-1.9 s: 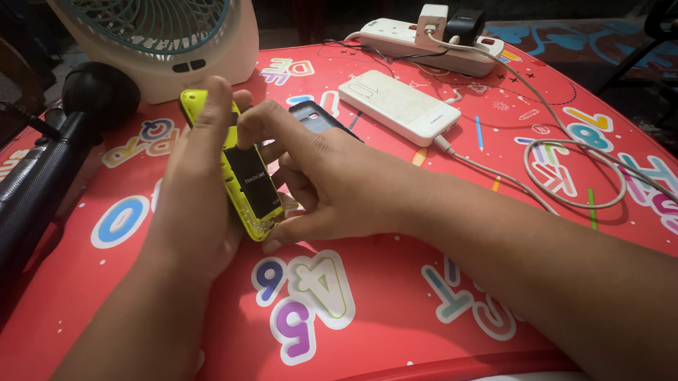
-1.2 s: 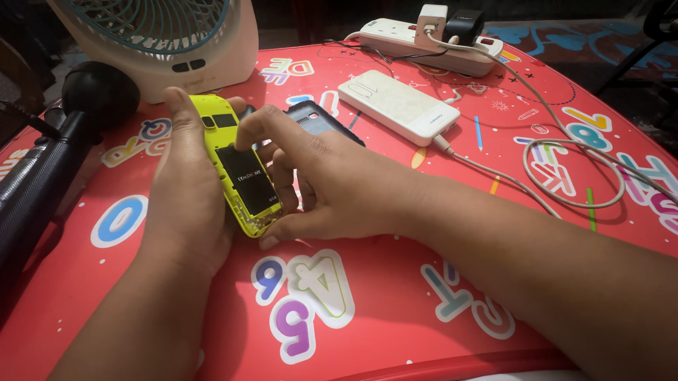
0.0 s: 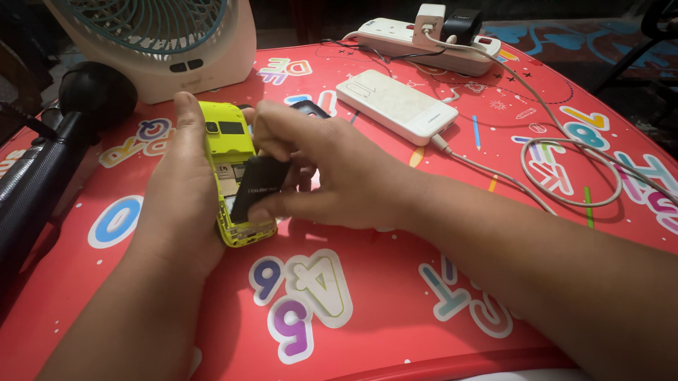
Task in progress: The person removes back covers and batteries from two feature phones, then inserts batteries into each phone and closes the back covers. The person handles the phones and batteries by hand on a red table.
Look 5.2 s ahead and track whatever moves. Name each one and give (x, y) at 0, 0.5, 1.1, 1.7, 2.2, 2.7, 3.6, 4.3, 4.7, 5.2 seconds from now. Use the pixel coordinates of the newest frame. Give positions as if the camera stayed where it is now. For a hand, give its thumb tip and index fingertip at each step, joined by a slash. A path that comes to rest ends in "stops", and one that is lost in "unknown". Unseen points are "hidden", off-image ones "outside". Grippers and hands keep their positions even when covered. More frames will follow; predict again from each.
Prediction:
lime green feature phone: (233, 173) (245, 178) (253, 179) (271, 208) stops
black feature phone: (242, 111) (242, 111) (242, 111) (242, 111) (229, 131) (228, 133) (183, 106) (219, 164) (248, 161) (250, 151)
black phone battery: (260, 187) (289, 139) (298, 130) (313, 133) (316, 167) (320, 203) stops
left hand: (175, 93)/(256, 114) (192, 99)/(258, 119) (212, 101)/(262, 132) (249, 121)/(249, 130) (236, 151)/(216, 123) (237, 158)/(201, 132) (191, 124)/(87, 73) (120, 87)/(126, 63) (184, 97)/(137, 54) (195, 87)/(173, 46)
right hand: (256, 215)/(281, 153) (277, 143)/(292, 87) (285, 143)/(278, 95) (314, 149)/(292, 116) (296, 157)/(293, 141) (296, 152)/(298, 148) (294, 158)/(296, 153) (263, 199)/(255, 119) (264, 224)/(243, 68) (254, 174)/(263, 72)

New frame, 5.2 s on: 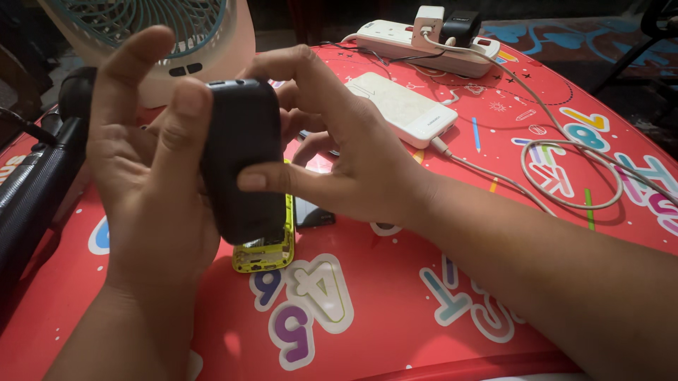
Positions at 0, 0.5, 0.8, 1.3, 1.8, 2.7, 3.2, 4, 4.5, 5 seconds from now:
black feature phone: (243, 161) (150, 145) (197, 122) (229, 130) (245, 144) (287, 356) (257, 344) (256, 110) (214, 174) (212, 172)
left hand: (188, 97)/(167, 57) (94, 84)/(109, 68) (56, 82)/(138, 99) (116, 104)/(171, 81) (145, 125)/(176, 108) (149, 129)/(154, 111) (125, 128)/(133, 117) (152, 94)/(192, 106) (198, 118)/(203, 113) (180, 107)/(191, 112)
right hand: (249, 182)/(257, 80) (230, 229)/(215, 80) (243, 196)/(213, 130) (260, 163)/(246, 133) (271, 167)/(257, 139) (286, 304)/(245, 241) outside/(238, 330) (277, 112)/(273, 71) (249, 178)/(212, 122) (244, 192)/(215, 157)

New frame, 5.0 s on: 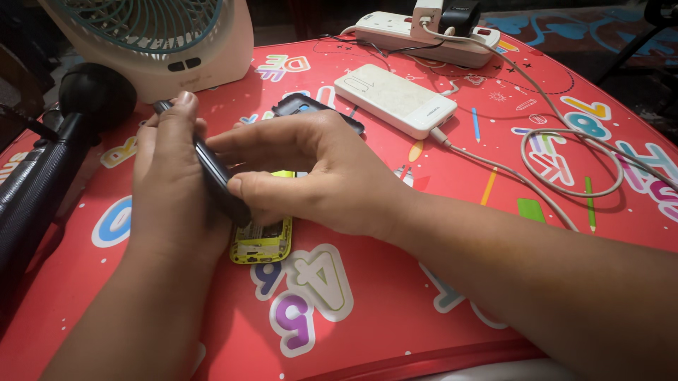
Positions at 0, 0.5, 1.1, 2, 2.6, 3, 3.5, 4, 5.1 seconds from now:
black feature phone: (210, 165) (205, 162) (205, 164) (210, 158) (225, 157) (226, 151) (174, 165) (157, 171) (221, 166)
black phone battery: hidden hidden hidden hidden hidden hidden (185, 168) (163, 168) (236, 184)
black phone back cover: hidden hidden hidden hidden hidden hidden (236, 125) (273, 126) (234, 130)
left hand: (175, 98)/(187, 104) (169, 99)/(174, 94) (166, 100)/(178, 96) (164, 88)/(183, 81) (217, 112)/(197, 84) (216, 111)/(207, 82) (138, 122)/(155, 76) (80, 123)/(144, 97) (117, 89)/(221, 93)
right hand: (242, 184)/(212, 150) (250, 200)/(211, 155) (245, 192)/(205, 158) (238, 170)/(214, 124) (259, 162)/(236, 131) (268, 158)/(243, 128) (274, 141)/(253, 95) (272, 144)/(272, 98) (263, 258)/(220, 142)

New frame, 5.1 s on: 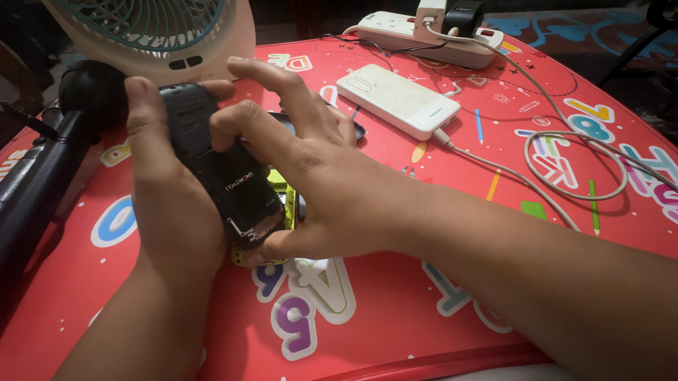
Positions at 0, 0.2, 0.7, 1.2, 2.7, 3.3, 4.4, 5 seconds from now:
black feature phone: (220, 165) (222, 162) (161, 160) (160, 149) (157, 164) (137, 188) stops
black phone battery: (235, 183) (237, 182) (247, 200) (241, 137) (263, 119) (259, 129) (185, 194) (185, 195)
left hand: (116, 85)/(221, 91) (118, 79)/(224, 93) (44, 114)/(125, 98) (35, 119)/(127, 96) (168, 179)/(144, 117) (185, 131)/(168, 90) (195, 194)/(155, 174) (210, 202)/(170, 162)
right hand: (262, 258)/(220, 141) (252, 260)/(222, 125) (227, 232)/(233, 164) (242, 150)/(247, 109) (267, 159)/(263, 82) (259, 168)/(256, 91) (258, 145)/(261, 78) (291, 152)/(293, 98)

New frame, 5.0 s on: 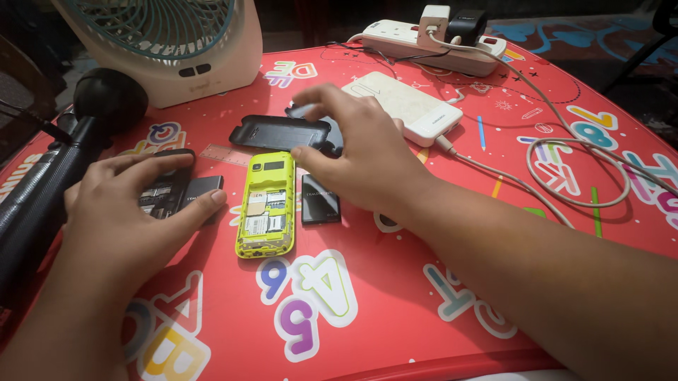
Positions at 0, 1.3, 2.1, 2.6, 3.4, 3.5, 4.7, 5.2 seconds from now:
dark blue phone back cover: (323, 124) (323, 124) (323, 124) (323, 124) (319, 127) (317, 127) (311, 107) (316, 102)
black phone back cover: (280, 133) (271, 112) (265, 112) (215, 128) (75, 137) (64, 149) (249, 116) (248, 122)
left hand: (220, 204)/(182, 165) (217, 203)/(182, 165) (221, 202)/(171, 167) (185, 143)/(164, 134) outside/(22, 117) outside/(16, 127) (219, 79)/(225, 92) (188, 116)/(149, 96)
right hand: (299, 156)/(300, 104) (304, 125)/(312, 114) (300, 123)/(307, 113) (278, 142)/(274, 125) (319, 156)/(317, 116) (319, 153)/(316, 111) (318, 122)/(327, 93) (314, 128)/(330, 100)

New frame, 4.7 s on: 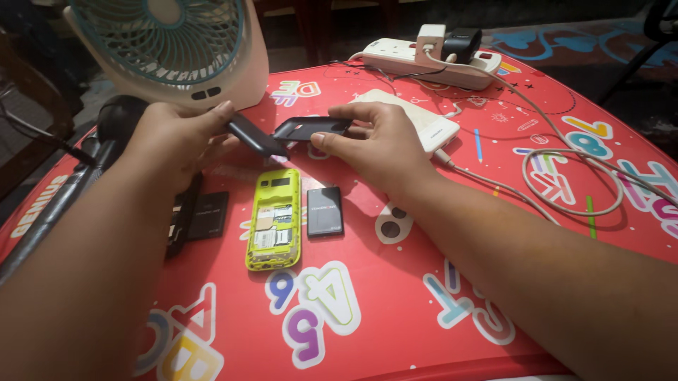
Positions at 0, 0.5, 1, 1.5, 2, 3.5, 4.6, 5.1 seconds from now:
lime green feature phone: (275, 218) (275, 218) (275, 218) (276, 221) (278, 217) (275, 198) (262, 189) (264, 191)
black phone battery: (325, 211) (325, 211) (325, 211) (323, 210) (314, 171) (320, 136) (271, 157) (276, 158)
dark blue phone back cover: (311, 129) (317, 125) (289, 144) (289, 144) (289, 144) (289, 144) hidden hidden
black phone back cover: (254, 137) (238, 151) stops
left hand: (226, 103)/(232, 114) (198, 138)/(162, 121) (207, 189)/(185, 164) (295, 278)/(280, 226) (304, 266)/(286, 238) (287, 215)/(252, 157) (218, 168)/(248, 153) (224, 170)/(250, 153)
right hand: (320, 141)/(328, 112) (316, 147)/(331, 119) (289, 201)/(302, 181) (329, 243)/(297, 186) (314, 208)/(281, 153) (309, 151)/(310, 116) (277, 159)/(270, 124) (284, 155)/(273, 126)

